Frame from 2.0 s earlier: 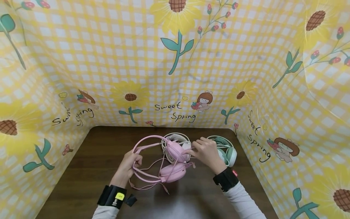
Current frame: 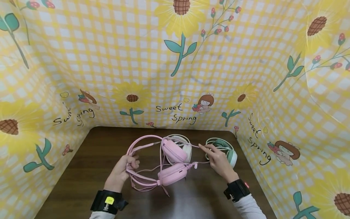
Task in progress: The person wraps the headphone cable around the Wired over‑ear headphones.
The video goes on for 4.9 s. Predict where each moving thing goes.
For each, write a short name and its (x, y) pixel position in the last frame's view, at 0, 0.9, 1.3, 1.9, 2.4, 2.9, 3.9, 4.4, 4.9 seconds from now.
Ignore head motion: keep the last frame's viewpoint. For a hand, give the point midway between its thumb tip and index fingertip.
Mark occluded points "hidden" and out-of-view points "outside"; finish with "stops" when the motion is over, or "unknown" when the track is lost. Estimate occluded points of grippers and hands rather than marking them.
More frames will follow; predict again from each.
pink wired over-ear headphones: (160, 162) (162, 154) (164, 147) (159, 149) (157, 151) (154, 152) (150, 158) (156, 162) (161, 164)
left hand: (133, 160) (133, 153) (137, 149) (136, 151) (134, 155) (132, 156) (128, 161) (131, 163) (136, 164)
right hand: (198, 148) (192, 157) (183, 165) (173, 171) (172, 173) (169, 173) (185, 158) (184, 154) (179, 154)

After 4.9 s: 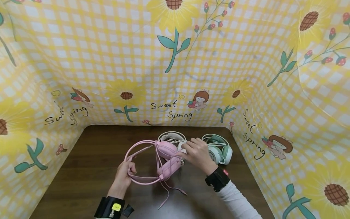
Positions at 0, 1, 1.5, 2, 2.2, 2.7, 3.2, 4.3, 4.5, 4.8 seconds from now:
pink wired over-ear headphones: (156, 162) (164, 170) (165, 176) (163, 169) (162, 168) (157, 156) (158, 153) (147, 139) (145, 140) (141, 143)
left hand: (131, 162) (139, 165) (138, 168) (136, 167) (135, 166) (129, 162) (131, 158) (122, 150) (120, 151) (118, 152)
right hand: (174, 151) (164, 153) (170, 148) (178, 147) (179, 146) (183, 149) (180, 155) (159, 166) (157, 166) (158, 163)

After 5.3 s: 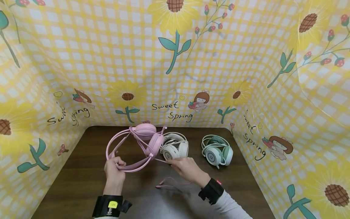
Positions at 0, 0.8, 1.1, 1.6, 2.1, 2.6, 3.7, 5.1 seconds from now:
pink wired over-ear headphones: (138, 147) (132, 150) (134, 152) (143, 158) (145, 160) (154, 166) (162, 181) (159, 174)
left hand: (115, 156) (110, 159) (112, 160) (118, 162) (120, 163) (130, 165) (138, 171) (136, 169)
right hand: (163, 163) (178, 154) (180, 152) (180, 154) (178, 151) (171, 152) (171, 155) (162, 163)

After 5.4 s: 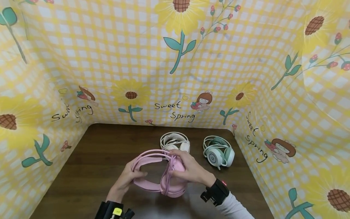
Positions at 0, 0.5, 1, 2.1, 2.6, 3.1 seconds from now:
pink wired over-ear headphones: (161, 173) (158, 173) (162, 168) (156, 170) (134, 160) hidden
left hand: (141, 165) (148, 160) (158, 169) (151, 177) (121, 165) unknown
right hand: (165, 163) (163, 162) (169, 156) (162, 156) (154, 173) unknown

